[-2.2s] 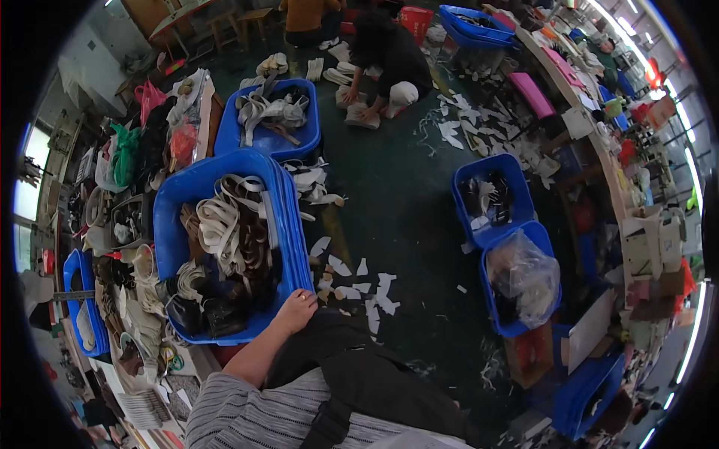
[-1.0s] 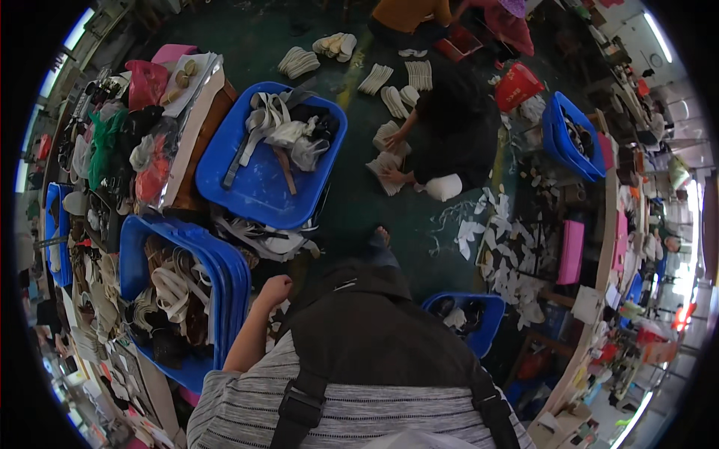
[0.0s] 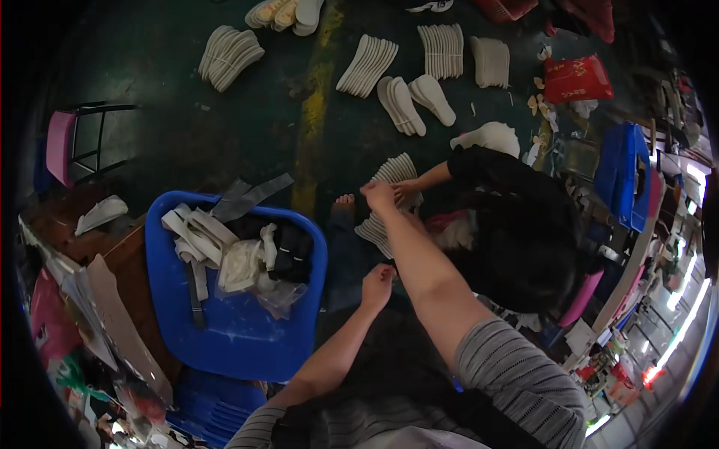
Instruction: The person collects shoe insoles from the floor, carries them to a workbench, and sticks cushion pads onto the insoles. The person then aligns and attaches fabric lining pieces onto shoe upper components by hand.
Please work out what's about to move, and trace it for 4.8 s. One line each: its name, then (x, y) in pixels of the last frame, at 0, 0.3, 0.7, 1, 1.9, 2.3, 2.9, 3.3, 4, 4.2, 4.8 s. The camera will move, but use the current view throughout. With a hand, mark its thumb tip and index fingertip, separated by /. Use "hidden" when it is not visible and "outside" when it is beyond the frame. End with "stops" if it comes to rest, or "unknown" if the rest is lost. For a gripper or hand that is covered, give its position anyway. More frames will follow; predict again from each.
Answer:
white foam insole: (403, 106) (404, 104) (412, 102) (411, 102) (393, 90) (410, 70) (347, 194) (367, 183) (378, 196) (387, 203) (375, 280)
white foam insole: (433, 99) (433, 99) (433, 99) (433, 99) (433, 99) (433, 99) (433, 99) (463, 97) (452, 91) (456, 81) (343, 73)
tied bundle of white insoles: (398, 107) (398, 107) (405, 105) (396, 101) (393, 95) (401, 87) stops
left hand: (391, 268)/(393, 267) (410, 255)/(411, 252) (420, 243)/(419, 238) (413, 239)/(410, 233) (413, 232)/(409, 227) (416, 231)/(413, 228) (354, 207)/(348, 209) (389, 205)/(380, 194) (395, 220)/(384, 202) (402, 228)/(393, 209) (401, 275)/(376, 254)
right hand: (359, 189)/(364, 189) (396, 127)/(410, 122) (406, 115)/(428, 103) (397, 108)/(420, 103) (391, 96)/(398, 97) (418, 73)/(425, 73) (377, 201)/(372, 199) (449, 95)/(466, 80) (434, 83)/(464, 79) (437, 75)/(472, 73) (305, 84)/(323, 40)

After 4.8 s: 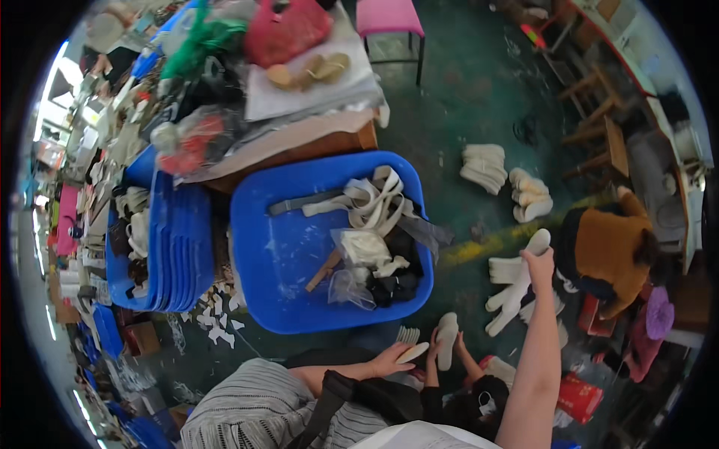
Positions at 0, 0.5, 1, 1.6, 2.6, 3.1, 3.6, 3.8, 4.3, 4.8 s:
white foam insole: (412, 352) (257, 385) (139, 355) (121, 366) (93, 284) (80, 255) (94, 212) (96, 202) (98, 171) (110, 191)
white foam insole: (528, 267) (219, 433) (100, 367) (87, 363) (71, 286) (58, 258) (72, 214) (74, 198) (78, 157) (94, 167)
left hand: (413, 368)/(415, 343) (231, 377)/(270, 355) (131, 365)/(132, 336) (102, 370)/(105, 354) (93, 289)/(97, 283) (75, 256)/(80, 251) (89, 205)/(97, 208) (92, 194)/(101, 197) (95, 169)/(101, 172) (102, 191)/(104, 197)
right hand: (521, 252)/(541, 247) (229, 406)/(257, 362) (153, 361)/(158, 340) (128, 346)/(137, 345) (95, 299)/(97, 286) (109, 267)/(112, 263) (120, 251)/(124, 249) (119, 202)/(123, 200) (146, 102)/(151, 101) (230, 23)/(240, 19)

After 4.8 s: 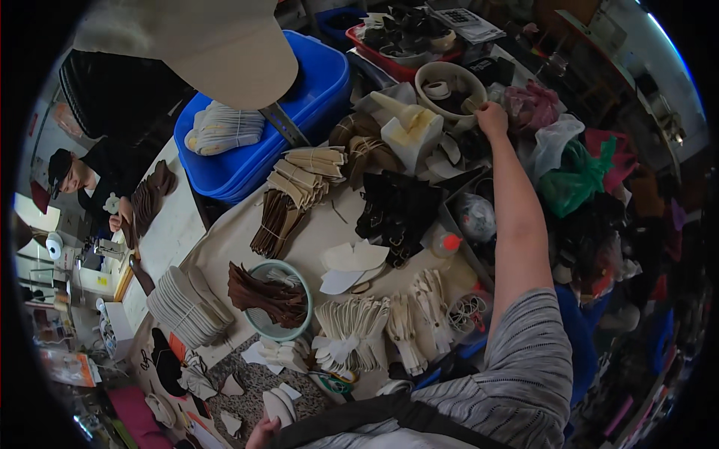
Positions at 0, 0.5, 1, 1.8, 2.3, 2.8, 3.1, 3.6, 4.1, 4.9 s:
white foam insole: (285, 404) (290, 407) (297, 419) outside outside outside outside outside outside (342, 418)
white foam insole: (276, 409) (280, 412) (290, 415) outside outside outside outside outside (330, 445) (333, 417)
banded stack of tan cushion pads: (473, 104) (468, 99) (347, 248) (272, 426) (268, 430) (276, 429) (277, 429) (291, 432) (329, 414) (483, 126)
left hand: (273, 414)/(279, 417) (276, 420)/(281, 424) (324, 402)/(330, 404) (253, 422)/(277, 405) (254, 423)/(273, 409) (267, 423)/(284, 407) (263, 418)/(282, 412) (279, 420)/(298, 419) (306, 397)/(336, 393) (321, 435)/(350, 400)
right hand: (473, 110)/(481, 106) (463, 99)/(474, 99) (376, 267)/(368, 246) (274, 413)/(249, 403) (276, 425)/(263, 424) (289, 426)/(272, 419) (296, 427)/(276, 420) (308, 421)/(302, 420) (344, 410)/(342, 406) (491, 128)/(487, 128)

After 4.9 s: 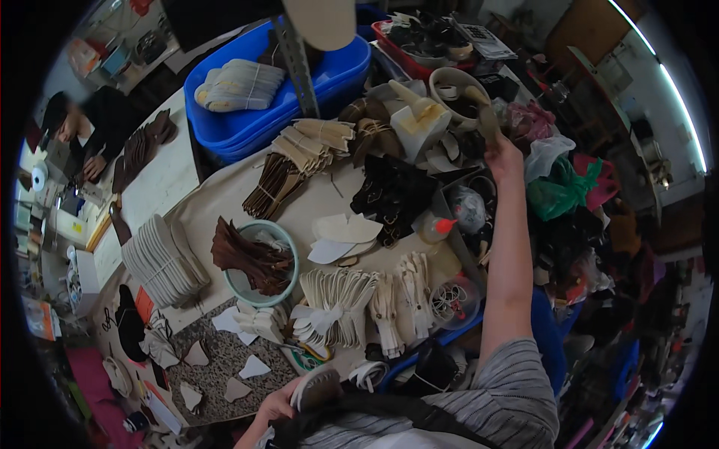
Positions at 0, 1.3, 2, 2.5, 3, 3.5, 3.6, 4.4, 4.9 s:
white foam insole: (319, 390) (255, 405) (242, 397) (225, 388) (230, 391) (243, 398) (246, 398) (230, 385) (234, 386)
white foam insole: (309, 387) (247, 405) (231, 397) (216, 392) (221, 395) (232, 401) (235, 400) (222, 384) (228, 384)
tan oval cushion pad: hidden (276, 382) (276, 382) (276, 382) (276, 382) (276, 382) (276, 382) (276, 377) (261, 408)
left hand: (296, 405)/(327, 372) (258, 416)/(256, 391) (246, 406)/(224, 378) (234, 399)/(208, 373) (239, 402)/(210, 376) (248, 408)/(226, 382) (249, 408)/(230, 381) (243, 388)/(218, 367) (264, 405)/(240, 383)
right hand: (496, 130)/(492, 129) (379, 413)/(384, 412) (364, 423)/(367, 425) (319, 429)/(321, 432) (328, 420)/(331, 423) (347, 374)/(352, 378) (351, 373)/(356, 376) (290, 374)/(291, 362) (272, 397)/(272, 392)

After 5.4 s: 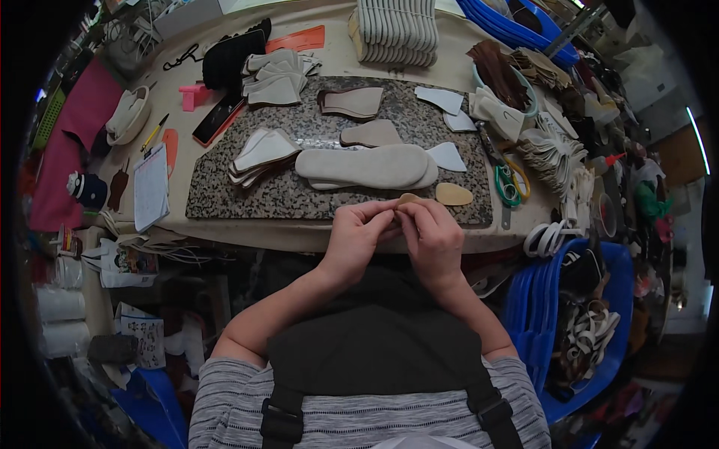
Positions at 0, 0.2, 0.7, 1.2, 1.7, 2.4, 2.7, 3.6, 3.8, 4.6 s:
tan oval cushion pad: (409, 203) (399, 197) (393, 193) (347, 199) (323, 166) (318, 162) (322, 163) (334, 171) (329, 174) (336, 182)
left hand: (392, 210)/(404, 202) (382, 205)/(395, 200) (377, 191)/(386, 189) (337, 195)/(345, 188) (275, 184)/(277, 175) (309, 197)/(309, 165) (309, 197)/(310, 162) (335, 205)/(341, 188) (320, 197)/(315, 163) (338, 205)/(309, 162)
right hand: (402, 215)/(407, 208) (394, 208)/(398, 204) (408, 197)/(410, 194) (375, 213)/(360, 195) (333, 168)/(342, 158) (335, 168)/(346, 164) (343, 170)/(354, 168) (411, 220)/(417, 214) (361, 188)/(372, 176) (351, 183)/(363, 176)

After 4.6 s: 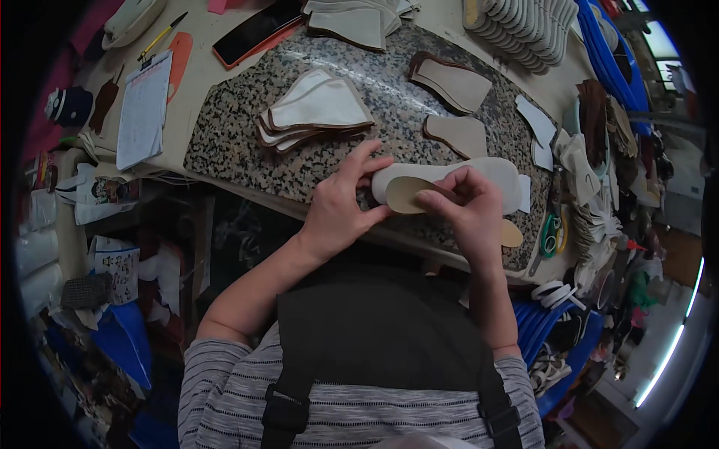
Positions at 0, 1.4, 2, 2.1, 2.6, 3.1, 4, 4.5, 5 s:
white foam insole: (446, 184) (456, 183) (458, 174) (459, 174) (455, 176) (463, 179) (453, 182) (469, 140) (461, 110)
tan oval cushion pad: (413, 195) (411, 189) (413, 189) (409, 188) (407, 188) (416, 190) (417, 212) (429, 150) (430, 110)
tan oval cushion pad: (510, 233) (510, 233) (510, 233) (510, 233) (510, 233) (510, 233) (505, 219) (500, 207) (469, 206)
left hand: (393, 206)/(376, 141) (402, 225)/(416, 192) (396, 213)/(402, 199) (396, 210)/(402, 200) (395, 210)/(397, 199) (413, 212)/(422, 174) (420, 203)/(403, 164) (427, 128)/(427, 125) (411, 122)/(417, 94)
right hand: (422, 193)/(438, 188) (436, 181)/(453, 171) (436, 189)/(451, 187) (430, 192)/(445, 189) (434, 184)/(447, 183) (497, 200)/(506, 200) (510, 223)/(510, 222) (503, 210)/(506, 207) (478, 207)/(479, 204)

